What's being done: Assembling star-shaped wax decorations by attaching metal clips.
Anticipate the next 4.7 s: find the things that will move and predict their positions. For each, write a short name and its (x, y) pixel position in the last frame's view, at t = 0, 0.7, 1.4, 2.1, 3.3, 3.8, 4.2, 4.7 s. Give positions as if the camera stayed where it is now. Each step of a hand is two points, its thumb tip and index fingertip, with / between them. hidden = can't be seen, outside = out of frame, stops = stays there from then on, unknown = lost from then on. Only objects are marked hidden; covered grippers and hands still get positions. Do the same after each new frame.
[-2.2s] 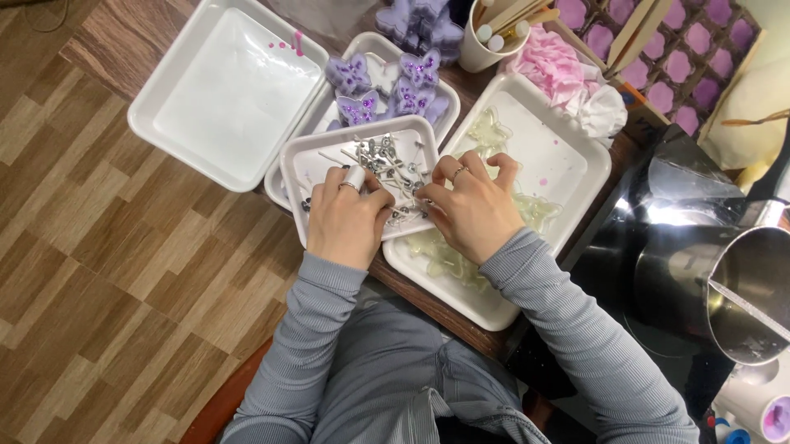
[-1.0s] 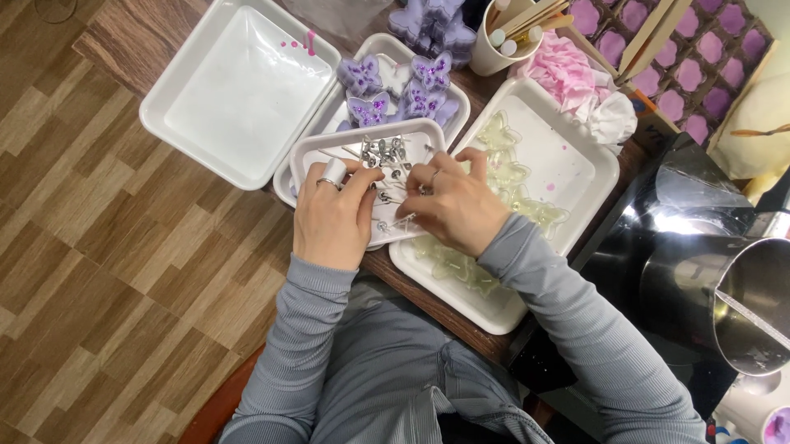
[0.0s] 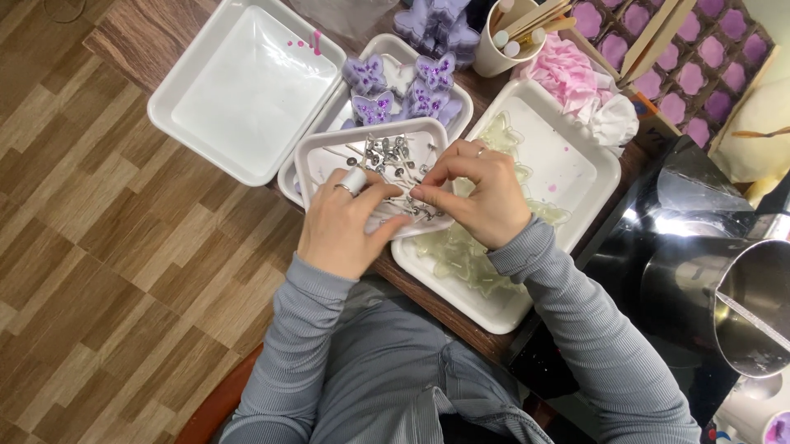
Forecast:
candle wick with metal tab: (406, 196) (426, 210) (447, 236) (428, 244) hidden hidden hidden hidden
left hand: (406, 219)/(394, 192) (423, 220)/(417, 204) (410, 225)/(405, 200) (404, 225)/(398, 200) (400, 220)/(392, 195) stops
right hand: (420, 194)/(430, 187) (442, 210)/(442, 203) (461, 241)/(464, 235) (439, 245)/(446, 239) (439, 239)/(445, 242) (438, 240)/(444, 244) (451, 242)/(447, 238) (447, 243)/(436, 243)

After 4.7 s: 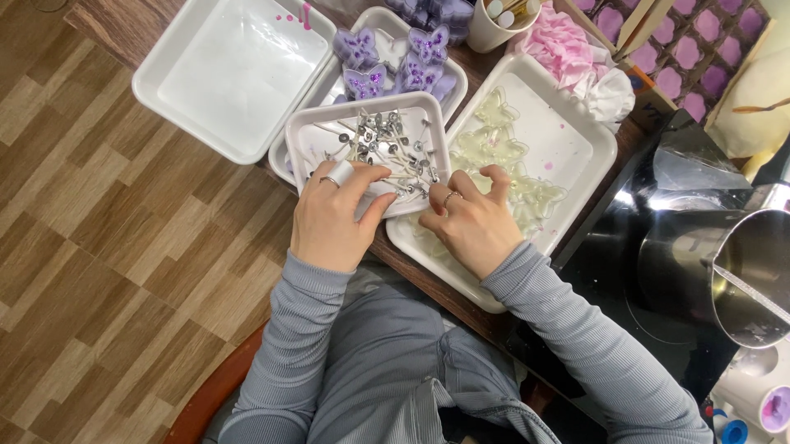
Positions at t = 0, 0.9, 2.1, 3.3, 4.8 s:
left hand: (392, 196)/(384, 170) (392, 195)/(383, 170) (377, 193)/(372, 171) (376, 193)/(369, 170) (371, 196)/(368, 177)
right hand: (441, 221)/(431, 223) (438, 218)/(433, 222) (438, 196)/(432, 186) (444, 219)/(438, 221) (395, 218)/(391, 208)

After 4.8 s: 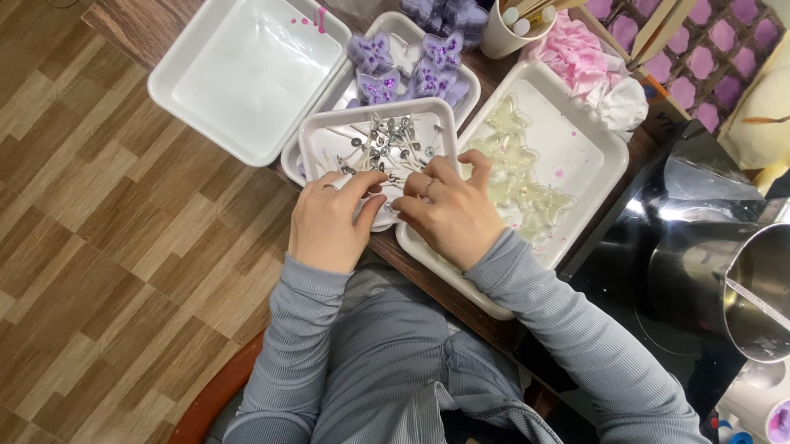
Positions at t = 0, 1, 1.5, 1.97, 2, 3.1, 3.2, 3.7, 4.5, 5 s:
candle wick with metal tab: (394, 206) (493, 202) (477, 208) hidden hidden hidden hidden hidden hidden hidden
left hand: (383, 197)/(381, 177) (435, 198)/(436, 175) (443, 198)/(443, 174) (448, 202)/(451, 178) (448, 202)/(451, 178) (453, 205)/(457, 180) (452, 205)/(456, 180) (417, 189)/(415, 169) (384, 195)/(392, 187) (381, 197)/(386, 188)
right hand: (405, 218)/(402, 209) (501, 203)/(514, 199) (485, 209)/(494, 204) (478, 214)/(487, 208) (478, 215)/(486, 208) (482, 216)/(489, 209) (485, 215)/(490, 208) (461, 199)/(462, 188) (421, 196)/(414, 186) (410, 204)/(403, 191)

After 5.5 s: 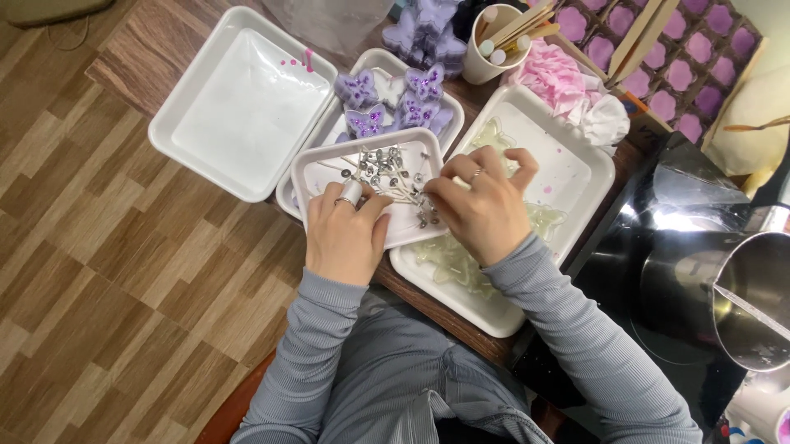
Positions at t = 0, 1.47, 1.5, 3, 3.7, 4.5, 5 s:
candle wick with metal tab: (420, 185) (417, 179) (417, 179) (534, 205) (541, 203) (495, 204) hidden
left hand: (388, 216)/(388, 199) (415, 204)/(404, 184) (418, 204)/(408, 183) (537, 217)/(528, 188) (522, 218)/(521, 185) (462, 194)/(454, 162) (459, 193)/(452, 161)
right hand: (431, 198)/(431, 189) (442, 186)/(432, 175) (442, 188)/(431, 177) (552, 212)/(565, 202) (559, 207)/(567, 205) (503, 205)/(510, 205) (503, 207)/(509, 206)

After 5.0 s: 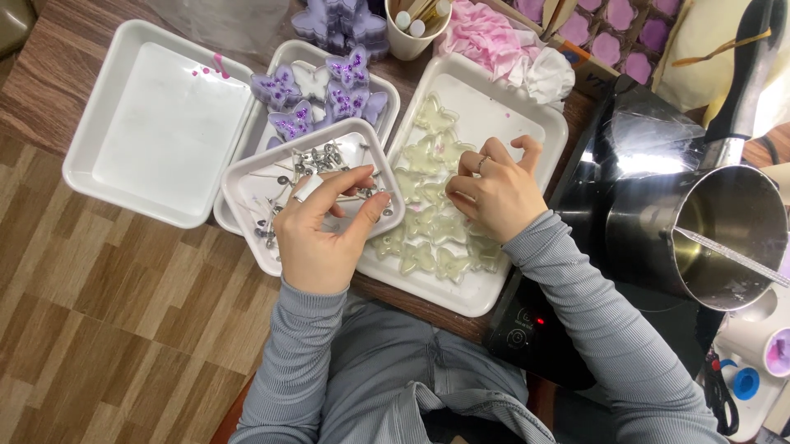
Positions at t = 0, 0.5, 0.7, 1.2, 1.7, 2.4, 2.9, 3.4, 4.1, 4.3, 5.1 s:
left hand: (383, 198)/(367, 165) (383, 198)/(367, 168) (384, 199)/(367, 168) (382, 200)/(364, 169) (379, 199)/(363, 169) (375, 198)/(358, 168) (310, 204)/(300, 180) (313, 226)/(307, 213) (304, 213)/(285, 187) (313, 210)/(288, 180) (303, 208)/(295, 191)
right hand: (452, 195)/(458, 193) (454, 195)/(459, 192) (454, 196)/(459, 193) (455, 197)/(459, 193) (456, 197)/(459, 194) (459, 198)/(459, 192) (415, 188)/(411, 179) (357, 187)/(358, 180) (328, 183)/(330, 177) (326, 192)/(328, 186) (328, 195)/(325, 185)

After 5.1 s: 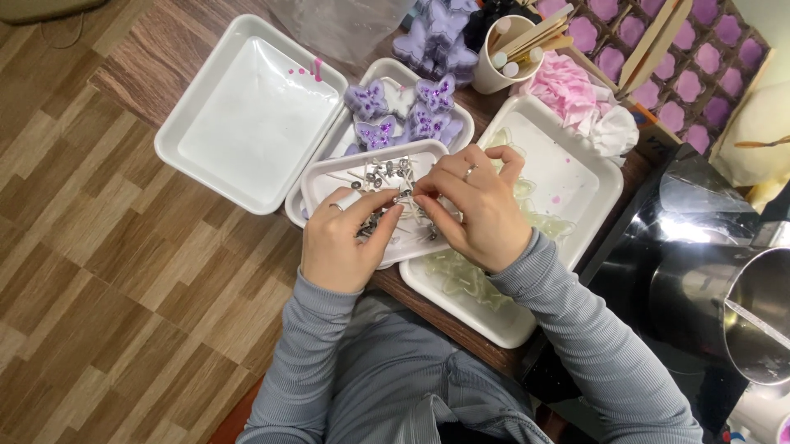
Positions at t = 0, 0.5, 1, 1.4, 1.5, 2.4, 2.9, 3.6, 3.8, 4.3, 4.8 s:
candle wick with metal tab: hidden hidden (417, 195) (425, 204) (428, 205) (478, 208) (474, 209) hidden hidden hidden hidden
left hand: (396, 209)/(390, 193) (363, 198)/(355, 183) (379, 206)/(365, 186) (417, 212)/(410, 197) (420, 214)/(414, 198) (461, 228)/(458, 205) (437, 207)/(433, 187) (426, 204)/(418, 184) (422, 203)/(415, 183) (397, 200)/(390, 178) (381, 212)/(376, 194)
right hand: (421, 202)/(422, 192) (395, 212)/(406, 205) (427, 202)/(430, 200) (438, 212)/(440, 207) (442, 213)/(445, 208) (492, 210)/(497, 210) (485, 209)/(493, 212) (485, 208)/(491, 210) (483, 209)/(491, 210) (493, 198)/(498, 196) (475, 198)/(477, 191)

